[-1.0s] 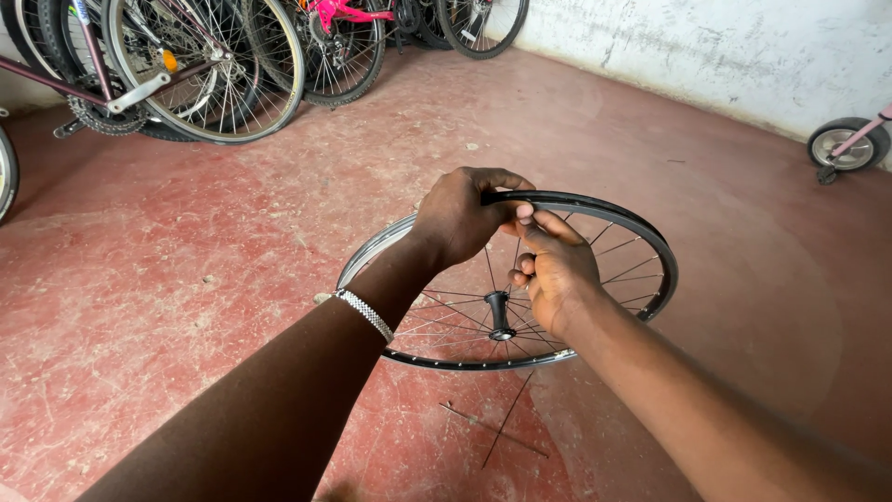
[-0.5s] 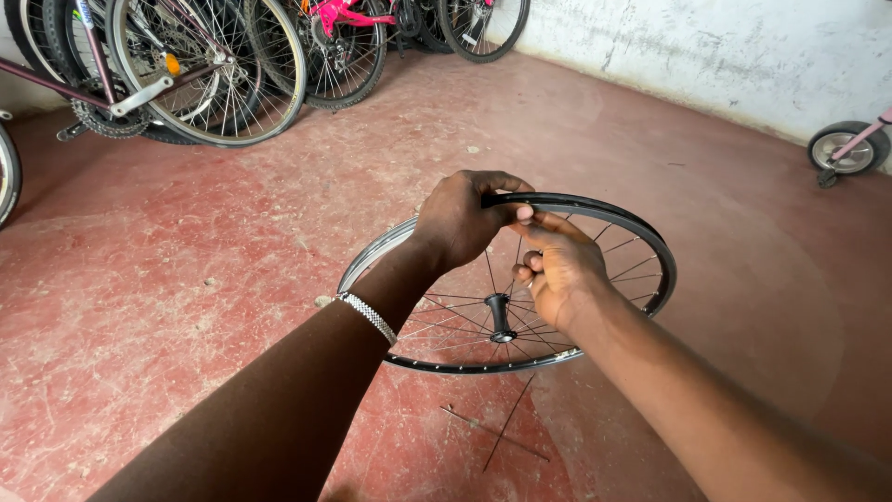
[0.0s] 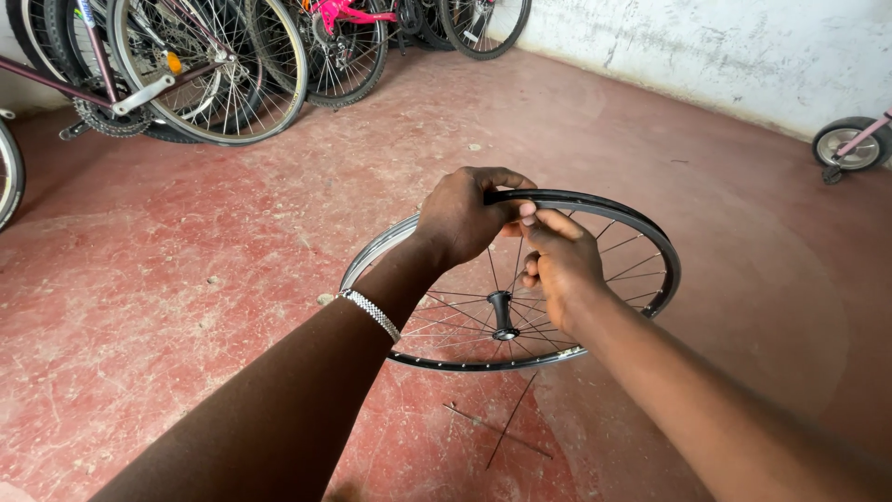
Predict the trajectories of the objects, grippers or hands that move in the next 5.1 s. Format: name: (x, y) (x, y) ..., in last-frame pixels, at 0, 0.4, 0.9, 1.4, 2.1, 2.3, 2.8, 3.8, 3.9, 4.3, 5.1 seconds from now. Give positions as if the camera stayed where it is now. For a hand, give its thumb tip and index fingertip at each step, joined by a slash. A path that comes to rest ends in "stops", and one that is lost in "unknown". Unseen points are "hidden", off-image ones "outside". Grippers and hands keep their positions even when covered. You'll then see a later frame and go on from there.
left hand: (529, 212)/(535, 195) (526, 200)/(510, 207) (535, 198)/(530, 200) (542, 197)/(525, 212) (518, 189)/(542, 193) (511, 196)/(543, 193) (501, 192)/(548, 189) (515, 212)/(532, 190) (514, 201)/(534, 183) (532, 190)/(537, 189) (522, 189)/(528, 179)
right hand: (527, 219)/(517, 215) (513, 232)/(499, 239) (515, 259)/(508, 269) (518, 279)/(520, 281) (563, 176)/(536, 206) (553, 172)/(535, 198) (563, 176)/(525, 202) (555, 177)/(518, 203) (552, 175)/(519, 202) (554, 184)/(524, 202) (518, 315)/(517, 331)

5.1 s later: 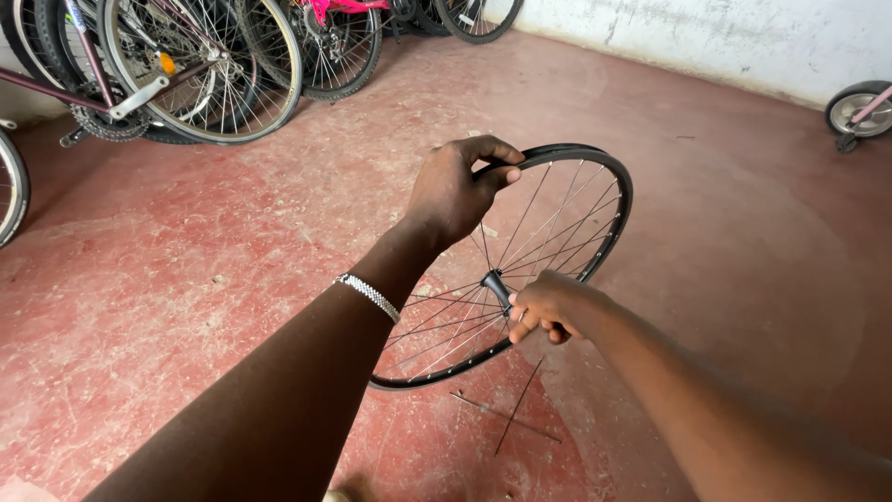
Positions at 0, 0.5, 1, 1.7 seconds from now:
right hand: (518, 303)/(519, 319) (528, 320)/(525, 322) (542, 352)/(535, 362) (535, 387)/(537, 393)

